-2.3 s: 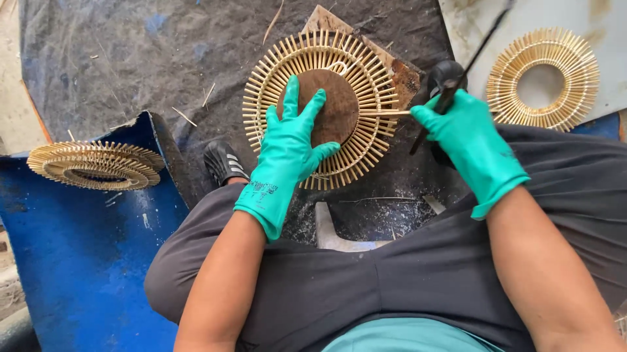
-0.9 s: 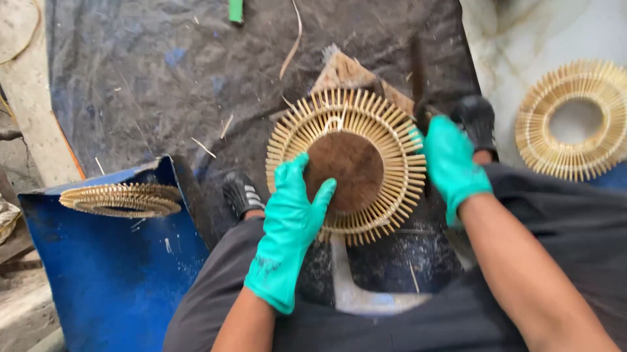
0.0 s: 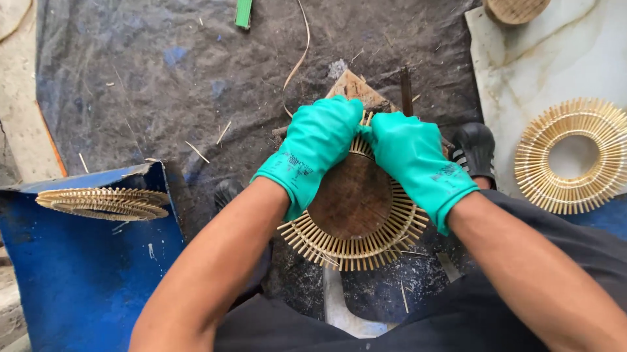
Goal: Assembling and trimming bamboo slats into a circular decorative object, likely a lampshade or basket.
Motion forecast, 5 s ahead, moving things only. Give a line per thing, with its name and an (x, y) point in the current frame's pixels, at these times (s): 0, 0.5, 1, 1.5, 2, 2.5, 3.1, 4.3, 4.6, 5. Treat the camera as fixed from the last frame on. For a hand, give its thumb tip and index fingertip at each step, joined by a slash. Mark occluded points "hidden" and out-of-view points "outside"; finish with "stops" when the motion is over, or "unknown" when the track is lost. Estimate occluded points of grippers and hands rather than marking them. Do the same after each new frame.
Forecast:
bamboo slat ring with wooden center disc: (351, 194) (352, 185) (351, 188) (355, 185) (357, 186) (352, 167) (357, 171) (349, 171) (347, 176) (342, 165)
left hand: (345, 119)/(348, 116) (343, 118)/(345, 107) (292, 187)/(270, 160) (351, 200)/(302, 126) (344, 203)/(290, 142) (287, 162)/(270, 135) (347, 178)/(296, 117) (344, 185)/(280, 129) (338, 189)/(274, 141) (338, 181)/(265, 135)
right hand: (366, 133)/(383, 132) (359, 119)/(382, 118) (436, 142)/(451, 163) (372, 123)/(395, 130) (360, 115)/(386, 114) (452, 74)/(483, 91) (403, 128)/(428, 132) (397, 142)/(419, 144) (398, 128)/(427, 128) (395, 141)/(421, 154)

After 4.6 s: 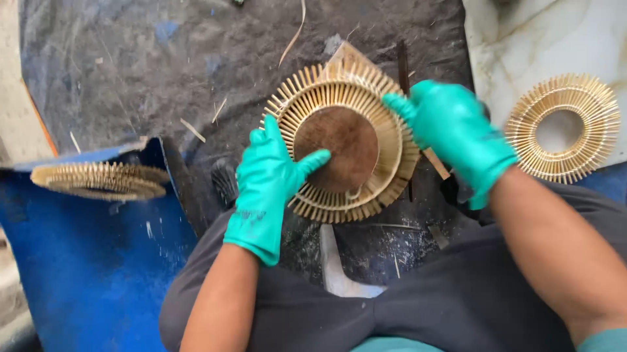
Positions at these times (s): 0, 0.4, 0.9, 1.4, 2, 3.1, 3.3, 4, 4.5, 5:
bamboo slat ring with wooden center disc: (336, 147) (332, 137) (337, 144) (339, 144) (344, 150) (347, 134) (348, 136) (364, 157) (355, 136) (350, 131)
long dark metal blade: (407, 112) (407, 112) (407, 112) (407, 112) (407, 112) (436, 87) (475, 84) hidden (572, 151) (504, 128)
flat bamboo stick: (433, 159) (433, 159) (433, 159) (433, 159) (433, 159) (457, 103) (462, 92) (418, 229) (512, 179) (502, 159)
left hand: (328, 160)/(267, 114) (328, 152)/(259, 108) (311, 149)/(257, 119) (295, 144)/(252, 144) (308, 140)/(279, 120) (340, 146)/(317, 102) (333, 132)/(307, 96) (349, 111)/(351, 109) (377, 166)/(352, 104) (370, 174)/(352, 101)
right hand: (384, 99)/(411, 101) (382, 114)/(406, 128) (383, 124)/(408, 142) (403, 112)/(437, 134) (434, 84)/(462, 91) (446, 95)/(419, 107) (446, 103)/(449, 106) (539, 167)/(526, 147) (486, 145)/(484, 141) (454, 137)/(463, 131)

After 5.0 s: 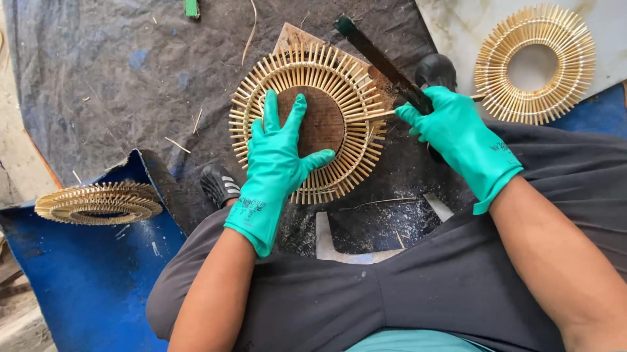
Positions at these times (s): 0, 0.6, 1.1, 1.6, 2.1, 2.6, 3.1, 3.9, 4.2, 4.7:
long dark metal blade: (397, 80) (420, 76) (403, 77) (398, 70) (419, 232) (422, 219) (443, 75) (416, 197) (488, 99) (419, 205)
flat bamboo stick: (409, 110) (419, 114) (404, 113) (401, 105) (387, 204) (392, 197) (404, 97) (393, 190) (426, 97) (393, 163)
left hand: (331, 160)/(299, 98) (318, 149)/(277, 98) (321, 148)/(276, 98) (323, 152)/(287, 96) (326, 152)/(292, 97) (326, 155)/(297, 96) (327, 157)/(299, 104) (328, 151)/(294, 102) (329, 156)/(294, 104) (333, 145)/(289, 100)
right hand: (397, 110)/(408, 105) (416, 111)/(422, 110) (403, 109)/(412, 109) (400, 104)/(412, 104) (415, 201)/(387, 225) (413, 191)/(388, 213) (416, 95)/(424, 99) (409, 186)/(395, 199) (463, 96)/(469, 99) (410, 171)/(389, 189)

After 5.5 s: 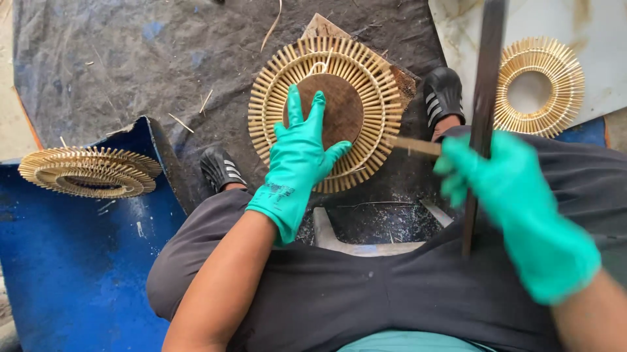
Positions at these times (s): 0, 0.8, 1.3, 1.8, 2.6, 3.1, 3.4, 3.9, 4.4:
long dark metal blade: (482, 127) (432, 67) (506, 82) (521, 146) (520, 149) (500, 126) (468, 61) (443, 67) (515, 124)
flat bamboo stick: (426, 148) (427, 105) (439, 107) (397, 147) (395, 145) (405, 133) (431, 97) (417, 107) (391, 139)
left hand: (346, 148)/(316, 94) (342, 155)/(326, 97) (336, 158)/(328, 100) (338, 154)/(325, 95) (335, 156)/(331, 99) (325, 159)/(333, 110) (341, 149)/(310, 94) (335, 154)/(317, 94) (333, 149)/(320, 90)
right hand: (451, 144)/(449, 146) (418, 105)/(431, 100) (473, 71)/(460, 74) (417, 138)/(408, 128) (412, 136)/(405, 125) (431, 123)/(424, 118) (424, 91)/(431, 99) (409, 104)/(422, 103) (402, 130)/(396, 124)

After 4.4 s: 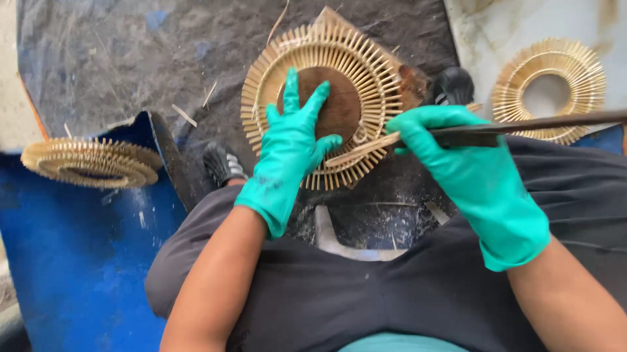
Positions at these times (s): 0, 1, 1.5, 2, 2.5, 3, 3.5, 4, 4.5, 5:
bamboo slat ring with wooden center disc: (321, 108) (327, 104) (327, 107) (329, 104) (325, 103) (326, 107) (327, 118) (334, 126) (348, 104) (344, 120)
long dark metal blade: (524, 127) (476, 60) (488, 62) (469, 63) (442, 216) (440, 211) (468, 113) (429, 129) (454, 91) (403, 89)
flat bamboo stick: (392, 139) (427, 111) (436, 98) (432, 100) (407, 198) (414, 204) (443, 87) (430, 113) (415, 142) (399, 175)
left hand: (335, 147)/(323, 86) (341, 150)/(332, 93) (340, 148)/(328, 95) (341, 150)/(333, 90) (339, 147)/(329, 89) (340, 149)/(329, 89) (331, 139)/(312, 92) (264, 133)/(259, 134) (273, 119)/(274, 127) (268, 112)/(277, 115)
right hand: (404, 130)/(398, 123) (426, 102)/(434, 108) (440, 89)/(446, 95) (431, 93)/(441, 98) (422, 193)/(407, 208) (418, 186)/(402, 197) (458, 93)/(441, 105) (420, 109)/(413, 114) (437, 85)/(438, 90) (384, 100)/(393, 107)

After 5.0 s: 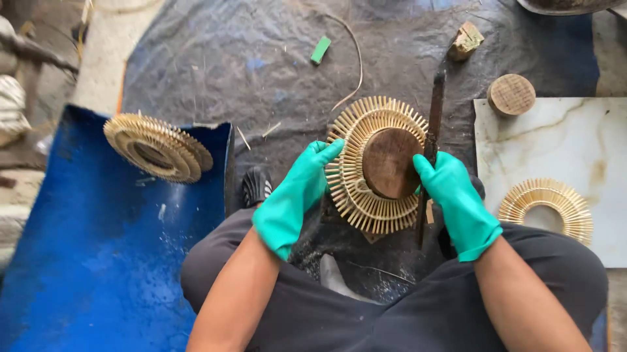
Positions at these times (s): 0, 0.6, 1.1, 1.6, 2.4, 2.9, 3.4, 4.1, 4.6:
bamboo slat ring with wooden center disc: (386, 164) (480, 175) (375, 151) (351, 162) (362, 150) (332, 137) (348, 147) (377, 165) (376, 166)
long dark metal blade: (431, 156) (479, 172) (525, 188) (476, 277) (443, 245) (420, 215) (342, 170) (448, 260) (446, 274)
left hand: (337, 141)/(338, 147) (503, 192)/(507, 154) (375, 157)/(381, 138) (371, 191)/(360, 133) (379, 188)/(388, 136) (330, 162)/(345, 130) unknown
right hand: (417, 160)/(419, 167) (486, 151)/(464, 151) (532, 166)/(510, 162) (488, 232)/(486, 204) (451, 218)/(436, 214) (467, 217)/(451, 208) (449, 205)/(440, 200) (447, 232)/(437, 223) (451, 229)/(442, 221)

